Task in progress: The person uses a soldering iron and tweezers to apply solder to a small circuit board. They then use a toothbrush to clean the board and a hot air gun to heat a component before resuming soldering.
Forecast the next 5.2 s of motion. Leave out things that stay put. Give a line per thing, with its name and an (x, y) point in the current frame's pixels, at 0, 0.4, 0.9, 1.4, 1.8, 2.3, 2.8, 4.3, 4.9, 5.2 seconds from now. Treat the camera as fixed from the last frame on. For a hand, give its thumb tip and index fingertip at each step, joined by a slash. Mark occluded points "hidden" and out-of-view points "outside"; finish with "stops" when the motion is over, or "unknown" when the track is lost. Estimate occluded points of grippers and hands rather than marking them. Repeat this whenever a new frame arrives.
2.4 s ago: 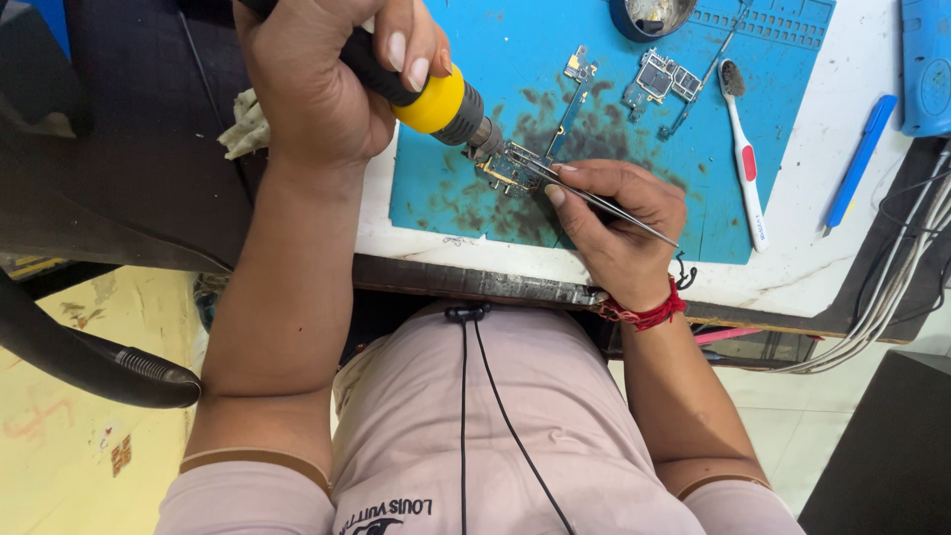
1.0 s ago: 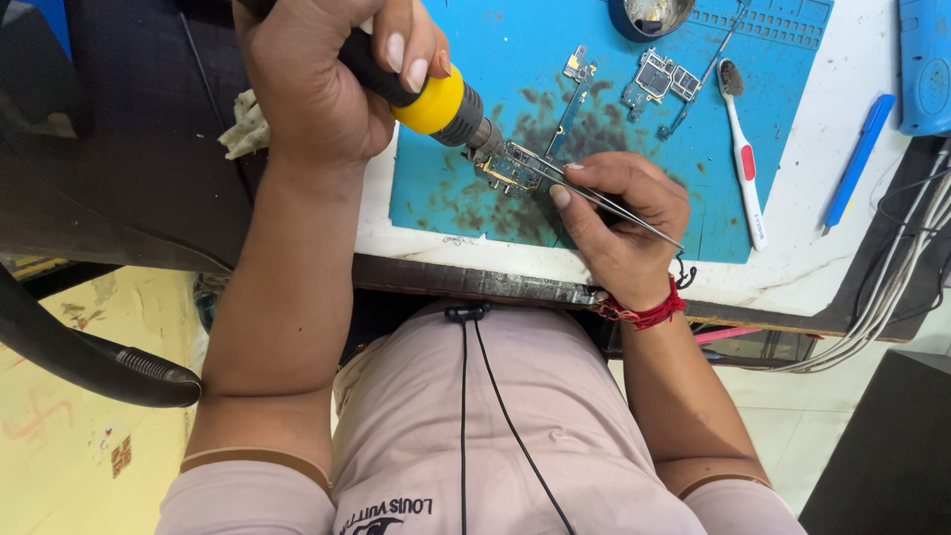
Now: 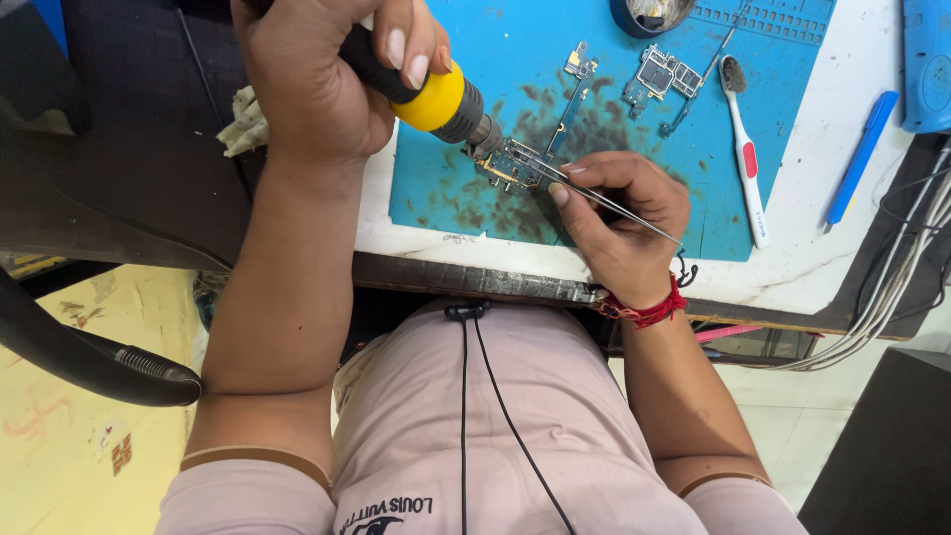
black and yellow hot air gun: (426, 95) (428, 96) (427, 97) (427, 97) (427, 97) (427, 98) (428, 98) (425, 96) (423, 82) (390, 133)
metal tweezers: (597, 196) (597, 197) (596, 197) (596, 196) (596, 196) (595, 195) (596, 196) (602, 188) (607, 179) (606, 177)
left hand: outside/(385, 26) outside/(384, 34) outside/(386, 35) outside/(388, 34) outside/(387, 33) outside/(386, 35) outside/(386, 33) outside/(367, 40) outside/(321, 32) (165, 103)/(237, 115)
right hand: (561, 191)/(578, 178) (561, 189)/(574, 177) (559, 189)/(572, 177) (559, 189)/(571, 177) (558, 189)/(572, 175) (558, 189)/(572, 175) (557, 189)/(572, 176) (567, 182)/(584, 172) (574, 170)/(592, 158) (573, 167)/(589, 153)

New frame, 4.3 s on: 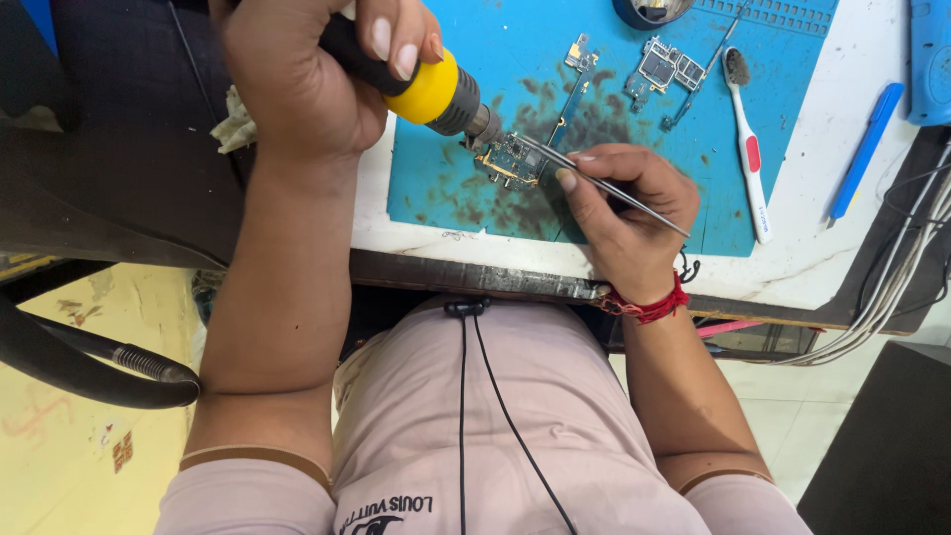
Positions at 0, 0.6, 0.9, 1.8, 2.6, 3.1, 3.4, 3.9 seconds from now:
black and yellow hot air gun: (422, 89) (421, 75) (387, 126) outside outside stops
metal tweezers: (602, 184) (607, 174) (605, 172) (609, 164) (596, 187) (313, 311) (213, 432) (156, 424)
left hand: outside/(363, 32) outside/(316, 24) (155, 95)/(230, 108) outside/(83, 137) (428, 251)/(413, 231) (360, 263)/(343, 252) (264, 360)/(223, 355) (228, 403)/(166, 370)
right hand: (567, 178)/(584, 168) (574, 165)/(592, 153) (573, 163)/(589, 148) (572, 157)/(590, 143) (574, 181)/(589, 168) (450, 144)/(439, 74) unknown

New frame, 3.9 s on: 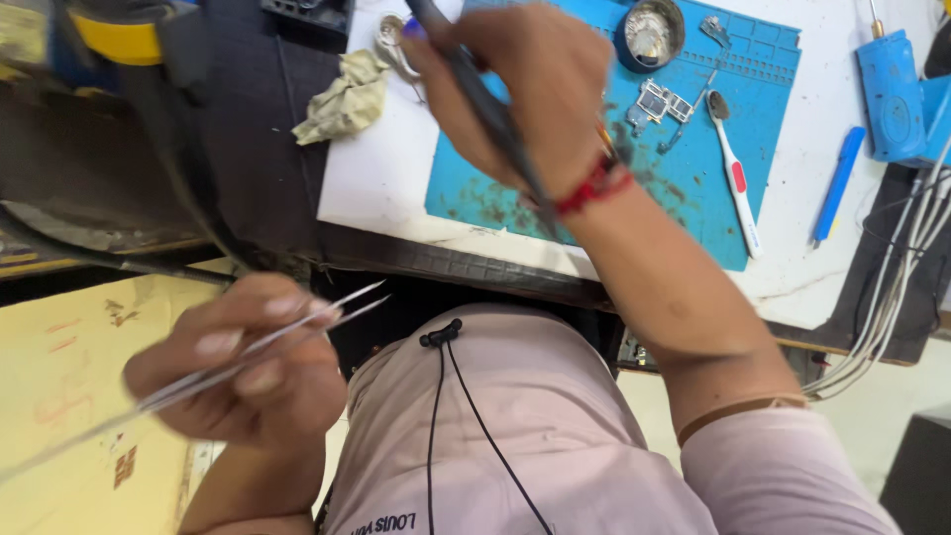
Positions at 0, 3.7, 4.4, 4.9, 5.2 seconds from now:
metal tweezers: (201, 380) (401, 165) (422, 168) (432, 175) (435, 175)
dark grey soldering iron: (475, 92) (717, 93) (607, 241) (597, 254) (593, 252)
left hand: (263, 367)/(212, 336) (450, 173)/(437, 156) (468, 166)/(455, 162) (473, 169)/(460, 168) (476, 171)/(463, 170)
right hand: (429, 50)/(459, 47) outside (575, 217)/(582, 199) (550, 222)/(563, 216) (542, 218)/(558, 212)

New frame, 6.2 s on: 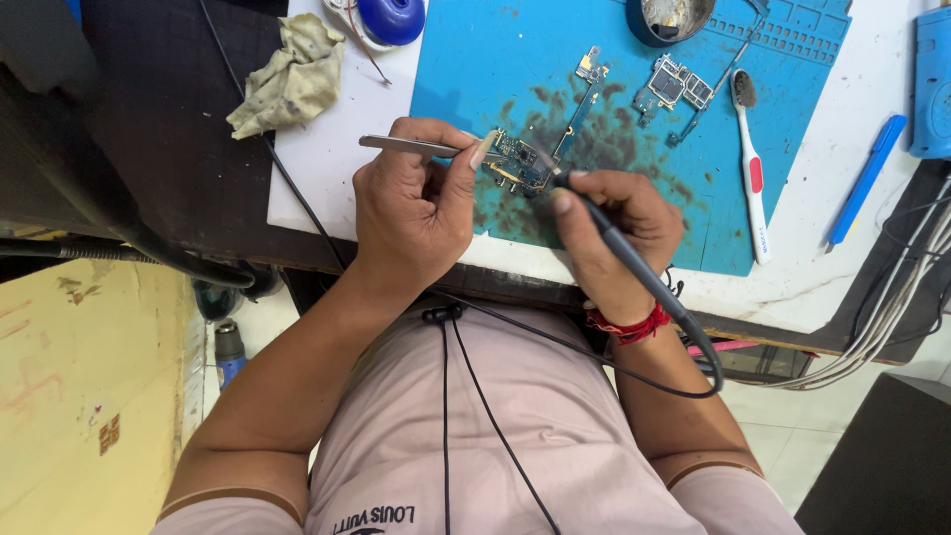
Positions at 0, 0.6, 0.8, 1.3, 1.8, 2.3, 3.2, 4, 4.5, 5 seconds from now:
metal tweezers: (431, 149) (399, 139) (386, 137) (373, 145) (370, 146) (380, 143) (423, 145) stops
dark grey soldering iron: (614, 238) (601, 210) (589, 216) (592, 211) (559, 232) (567, 235) (613, 233) (604, 225) stops
L-shaped circuit board with gold trim: (520, 163) (522, 165) (511, 167) (508, 164) (490, 162) (494, 147) stops
left hand: (478, 145)/(463, 143) (450, 134)/(429, 124) (436, 134)/(413, 120) (414, 137)/(395, 125) (415, 139)/(395, 131) (434, 137)/(407, 122) (465, 134)/(450, 132) stops
right hand: (562, 192)/(577, 178) (576, 165)/(560, 136) (552, 178)/(555, 150) (563, 166)/(561, 142) (525, 203)/(529, 176) (515, 208)/(537, 168) (557, 190)/(574, 186) (544, 191)/(562, 176) stops

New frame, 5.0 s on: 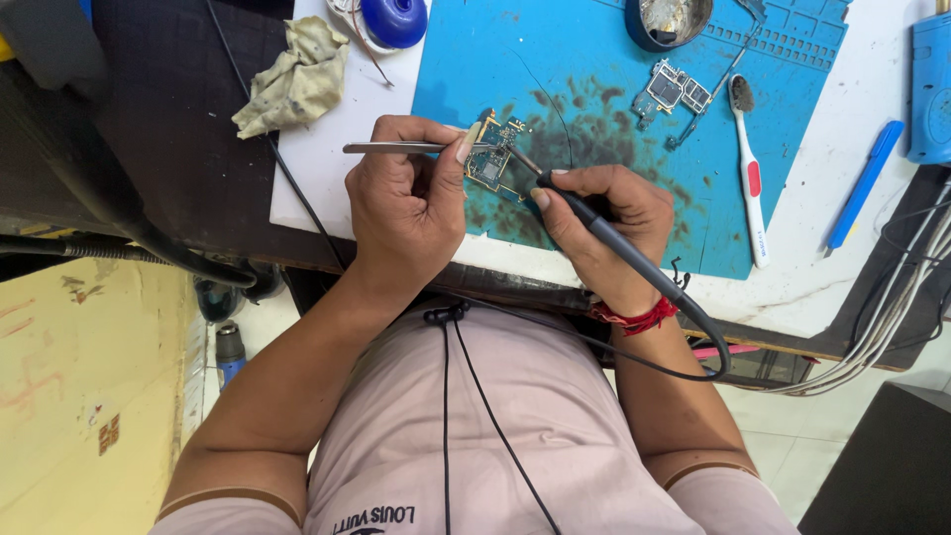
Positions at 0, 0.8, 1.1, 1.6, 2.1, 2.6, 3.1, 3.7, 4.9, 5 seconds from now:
dark grey soldering iron: (602, 230) (603, 228) (602, 228) (603, 228) (639, 232) (589, 276) (555, 265) (603, 232) stops
right hand: (543, 193)/(558, 180) (543, 192)/(560, 178) (544, 192)/(559, 179) (543, 193)/(560, 179) (598, 180)/(612, 176) (566, 235)/(556, 214) (523, 231)/(533, 207) (557, 193)/(572, 186) stops

